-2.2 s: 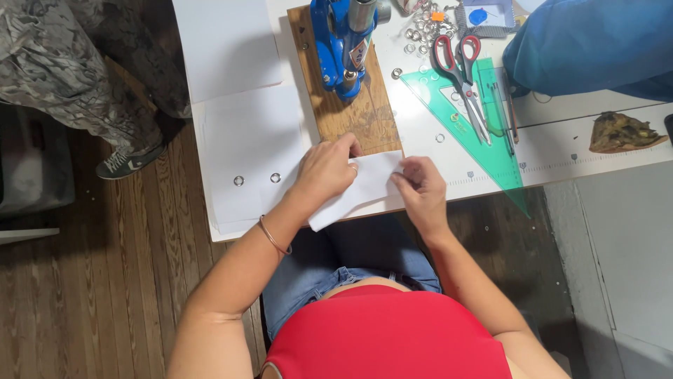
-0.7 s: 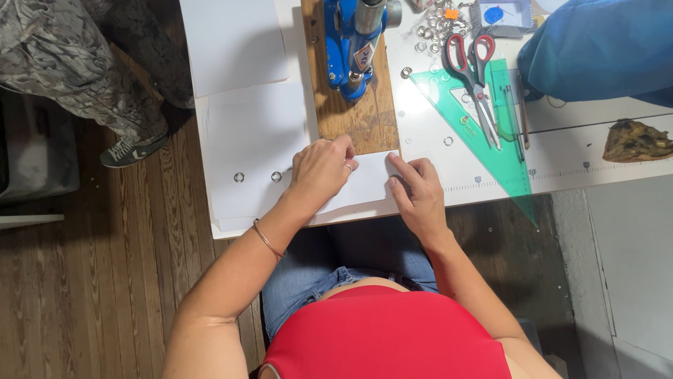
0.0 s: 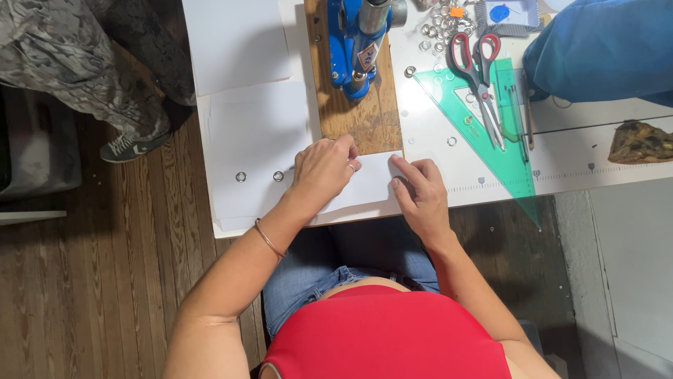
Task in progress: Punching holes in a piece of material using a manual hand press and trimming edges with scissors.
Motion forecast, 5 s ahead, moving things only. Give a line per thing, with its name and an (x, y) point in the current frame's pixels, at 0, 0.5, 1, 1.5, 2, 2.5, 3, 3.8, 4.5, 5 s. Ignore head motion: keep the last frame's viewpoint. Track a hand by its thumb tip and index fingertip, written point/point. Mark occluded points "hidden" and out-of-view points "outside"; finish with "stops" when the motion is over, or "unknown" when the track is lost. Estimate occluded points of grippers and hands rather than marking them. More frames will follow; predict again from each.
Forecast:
red and black scissors: (483, 88) (483, 88) (483, 88) (486, 92) (514, 63) (493, 106) (444, 176) (408, 196) (420, 181) (415, 181)
brown pencil: (528, 119) (528, 119) (528, 119) (558, 122) (556, 112) stops
left hand: (354, 162)/(350, 158) (355, 163)/(352, 155) (356, 189)/(369, 177) (358, 189)/(365, 178) (357, 189)/(365, 180) (355, 190)/(364, 179) (352, 186)/(363, 178) (364, 179)/(359, 178) (358, 182)/(354, 180) (356, 183)/(353, 159)
right hand: (397, 178)/(393, 155) (400, 175)/(394, 153) (445, 155)/(446, 136) (490, 114)/(504, 102) (525, 83)/(521, 81) (461, 112)/(460, 102) (404, 161)/(415, 162) (358, 195)/(373, 187) (390, 174)/(398, 174) (384, 174)/(393, 175)

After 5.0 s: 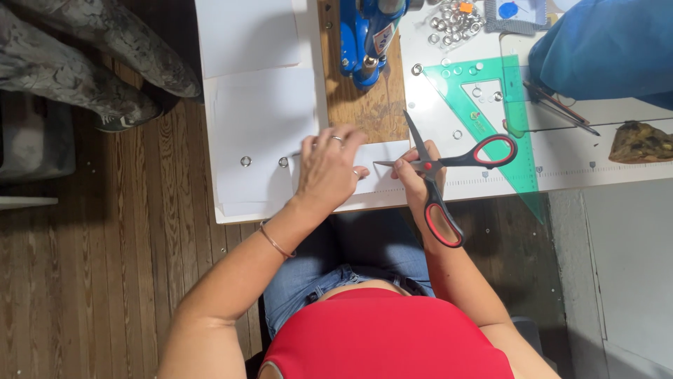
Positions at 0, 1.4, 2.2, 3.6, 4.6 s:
left hand: (366, 171)/(364, 146) (366, 157)/(361, 149) (364, 158)/(361, 149) (359, 161)/(356, 165) (370, 159)/(361, 161)

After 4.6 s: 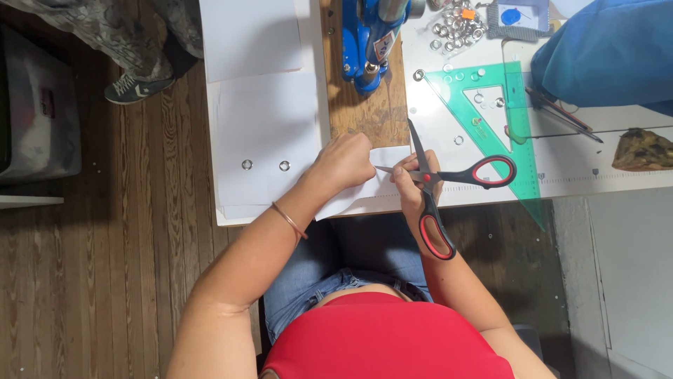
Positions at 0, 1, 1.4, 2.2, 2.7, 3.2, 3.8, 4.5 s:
left hand: (370, 166)/(361, 167) (380, 174)/(373, 171) (379, 175)/(376, 171) (382, 174)/(370, 166) (382, 175)/(369, 170) stops

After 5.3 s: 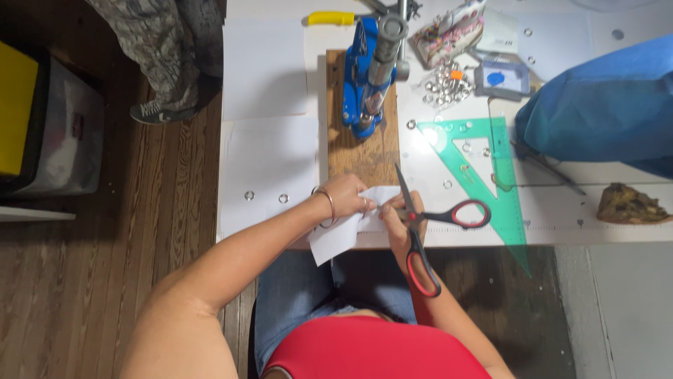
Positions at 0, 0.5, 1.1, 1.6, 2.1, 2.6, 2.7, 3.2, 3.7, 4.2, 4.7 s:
white paper sheet: (350, 224) (366, 200) (367, 197) (341, 199) (305, 151) (285, 148) (295, 140) (344, 106) (343, 101) stops
red and black scissors: (413, 217) (496, 180) stops
left hand: (372, 206)/(365, 209) (369, 196)/(363, 195) (362, 192)/(367, 179) (338, 174)/(348, 181) (215, 194)/(279, 181) (291, 191)/(282, 168) (297, 177)/(289, 155) (323, 111)/(324, 93) (362, 118)/(362, 111) (364, 119)/(364, 117) (366, 115)/(365, 110)
right hand: (385, 203)/(391, 211) (468, 168)/(450, 162) (416, 179)/(425, 153) (374, 199)/(362, 178) (358, 173)/(357, 148) (351, 169)/(357, 150) (363, 155)/(366, 143) (377, 124)/(379, 103) (376, 117)/(377, 102) (373, 114)/(372, 105) (372, 112)/(373, 104)

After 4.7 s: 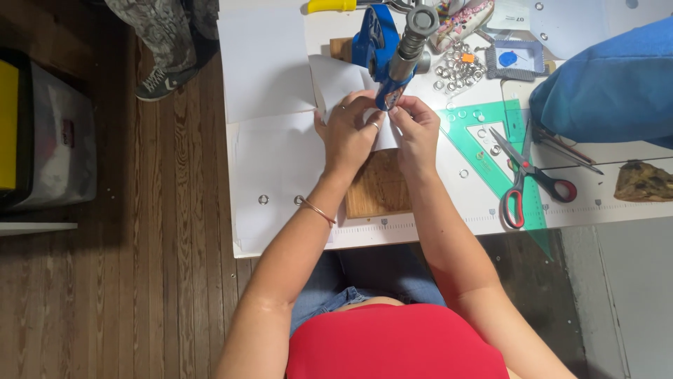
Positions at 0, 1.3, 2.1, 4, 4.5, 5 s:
white paper sheet: (352, 97) (359, 98) (363, 105) (362, 97) stops

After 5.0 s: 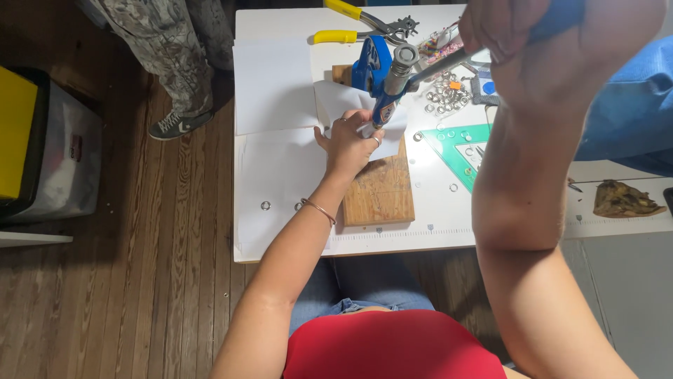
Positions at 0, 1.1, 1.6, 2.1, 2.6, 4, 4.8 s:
blue hand press with lever: hidden (386, 52) (402, 29) (437, 29) (461, 23) (426, 31) (389, 77)

